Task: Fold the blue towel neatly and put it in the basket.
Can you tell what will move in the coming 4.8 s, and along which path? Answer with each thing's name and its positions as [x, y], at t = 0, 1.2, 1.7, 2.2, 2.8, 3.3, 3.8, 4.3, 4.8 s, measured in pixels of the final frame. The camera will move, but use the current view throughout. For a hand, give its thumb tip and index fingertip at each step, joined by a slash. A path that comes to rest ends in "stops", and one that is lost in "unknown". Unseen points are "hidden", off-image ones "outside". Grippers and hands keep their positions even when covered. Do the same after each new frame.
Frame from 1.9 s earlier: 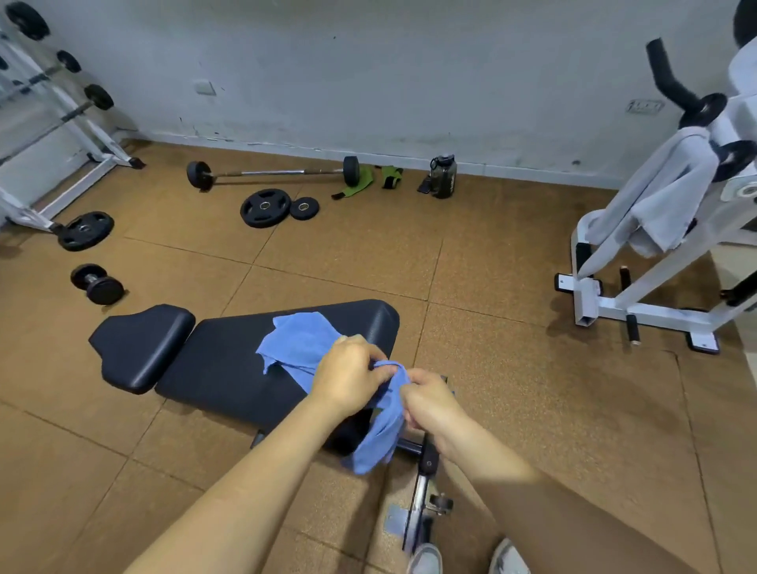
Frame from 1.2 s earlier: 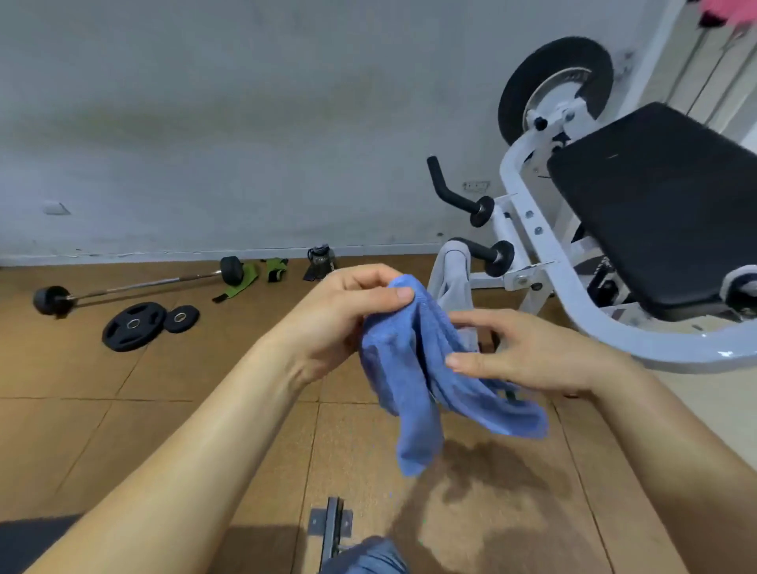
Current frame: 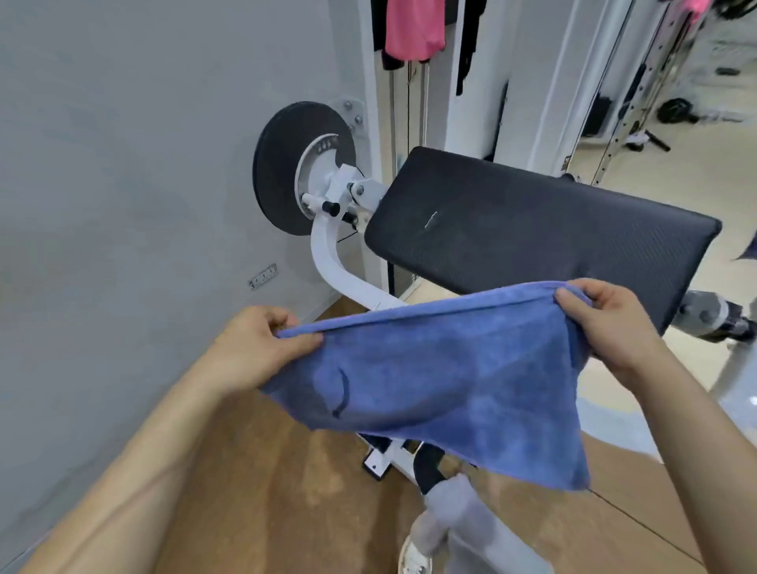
blue towel: [455, 373] [476, 229] [470, 227] [470, 223] [486, 221] [495, 223] [491, 203] [489, 217] [501, 212]
left hand: [319, 339]/[299, 349] [407, 144]/[404, 155] [408, 142]/[401, 146] [465, 196]/[482, 171] [487, 180]/[498, 170] [543, 181]/[547, 179] [560, 188]/[566, 189] [539, 350]/[560, 338] [612, 316]/[609, 322]
right hand: [553, 292]/[545, 300] [553, 181]/[546, 190] [554, 182]/[558, 187] [559, 183]/[566, 180] [641, 198]/[646, 207] [691, 214]/[683, 217] [704, 199]/[726, 203] [651, 284]/[661, 276] [681, 261]/[689, 259]

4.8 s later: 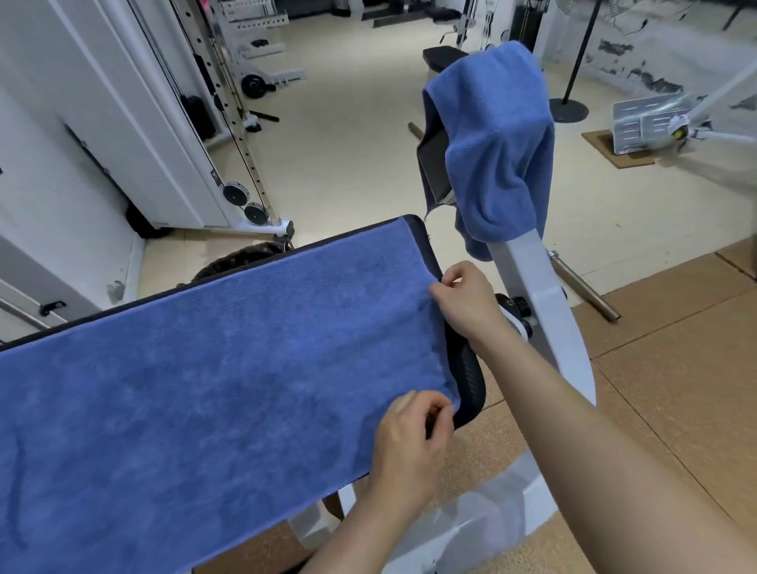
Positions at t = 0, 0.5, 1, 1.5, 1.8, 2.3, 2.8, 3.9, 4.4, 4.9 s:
blue towel: [213, 391] [219, 383] [219, 382] [231, 379] [227, 381] [221, 392] [215, 415] [109, 477] [124, 466] [130, 461]
left hand: [449, 407]/[453, 415] [447, 450]/[450, 418] [442, 400]/[435, 399] [474, 442]/[465, 413] [475, 456]/[472, 417] [431, 400]/[429, 436] [346, 446]/[349, 404] outside outside outside
right hand: [437, 288]/[441, 282] [417, 270]/[422, 268] [428, 250]/[420, 248] [423, 245]/[416, 219] [419, 240]/[407, 235] [443, 318]/[435, 298] [369, 238]/[351, 236] outside outside outside

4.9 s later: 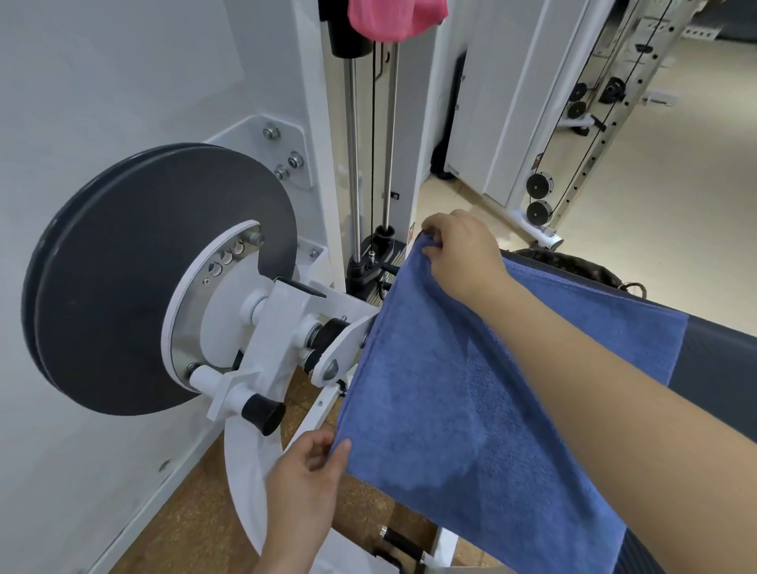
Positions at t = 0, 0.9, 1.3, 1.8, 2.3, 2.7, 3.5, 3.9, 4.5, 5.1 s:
blue towel: [497, 414] [708, 551] [603, 520] [599, 453] [602, 431] [624, 435] [628, 437] [620, 439] [620, 436] [623, 431]
left hand: [347, 437]/[341, 436] [454, 441]/[440, 389] [506, 330]/[522, 330] [514, 267]/[526, 263] [536, 247]/[535, 233] [452, 471]/[437, 450] [441, 487]/[446, 476] [429, 486]/[442, 472] [494, 555]/[512, 537] [494, 544]/[525, 503]
right hand: [440, 243]/[427, 235] outside outside outside outside outside outside outside outside outside/[640, 567]

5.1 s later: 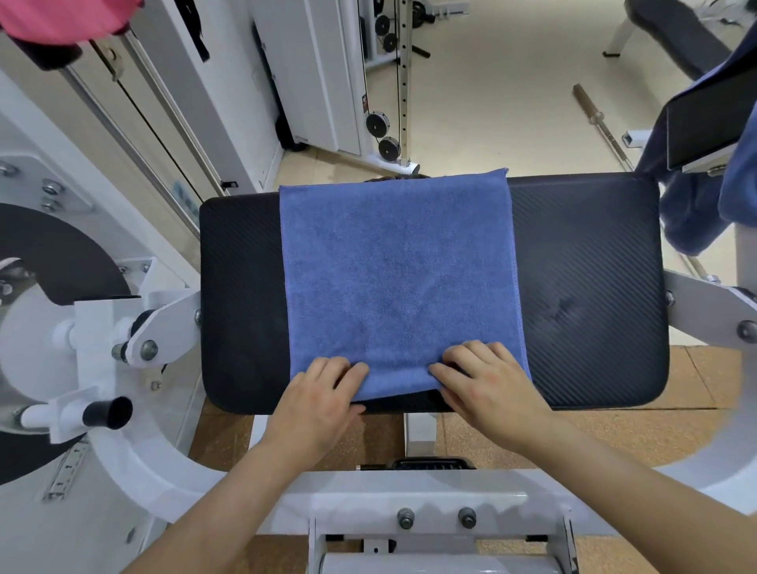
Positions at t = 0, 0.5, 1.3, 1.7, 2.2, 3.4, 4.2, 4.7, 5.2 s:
blue towel: [402, 285] [405, 319] [402, 280] [399, 278] [407, 288] [374, 301] [376, 306] stops
left hand: [353, 410]/[358, 369] [319, 420]/[328, 425] [291, 234]/[294, 234] [294, 231]/[285, 234] [297, 266]/[298, 262] [329, 389]/[336, 390] [356, 404]/[353, 390] [346, 411]/[349, 390] [340, 427]/[357, 389]
right hand: [443, 380]/[436, 368] [506, 404]/[498, 403] [503, 211]/[496, 212] [498, 206]/[494, 201] [491, 203]/[493, 201] [420, 261]/[449, 213] [430, 420]/[415, 406] [413, 417]/[394, 391] [426, 401]/[416, 387]

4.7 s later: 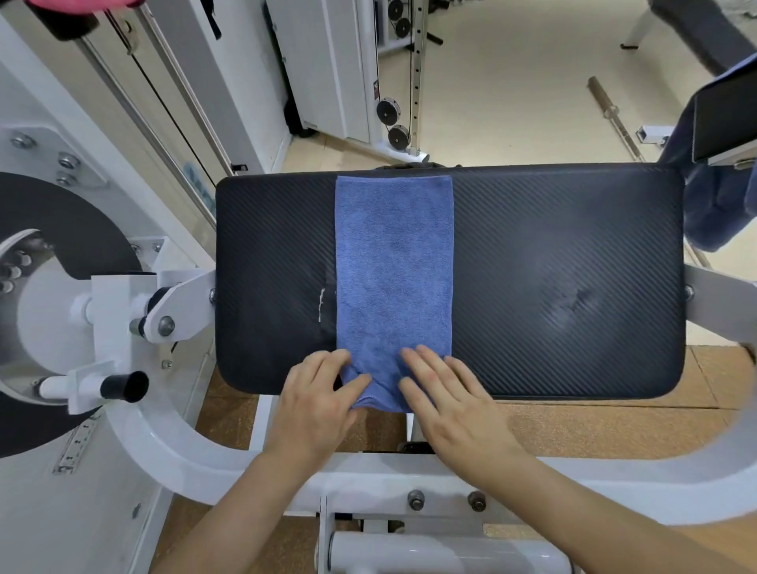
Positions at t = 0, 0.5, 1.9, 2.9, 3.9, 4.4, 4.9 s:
blue towel: [394, 290] [392, 293] [376, 263] [392, 283] [403, 323] [410, 327] [411, 326]
left hand: [360, 393]/[363, 373] [353, 409]/[371, 373] [332, 211]/[323, 238] [390, 270]/[389, 236] [401, 360]/[412, 363] [395, 372]/[411, 357] [399, 374]/[408, 365]
right hand: [427, 402]/[408, 376] [441, 386]/[430, 372] [415, 207]/[414, 206] [417, 238]/[409, 231] [413, 329]/[395, 307] [437, 370]/[434, 335] [464, 366]/[445, 345]

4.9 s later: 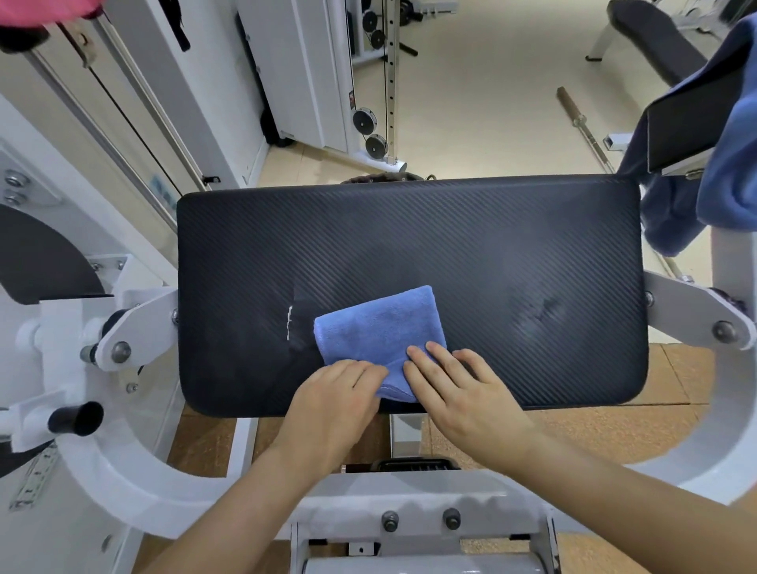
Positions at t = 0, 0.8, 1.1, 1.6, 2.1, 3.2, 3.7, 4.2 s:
blue towel: [381, 342] [381, 325] [380, 324] [386, 366] [454, 530] outside outside outside
left hand: [369, 393]/[379, 382] [346, 311]/[348, 309] [342, 306]/[327, 288] [347, 371]/[345, 326] [475, 495]/[483, 406] outside outside outside
right hand: [434, 382]/[416, 360] [410, 306]/[419, 297] [410, 301]/[414, 288] [414, 343]/[431, 328] [498, 436]/[497, 424] outside outside outside

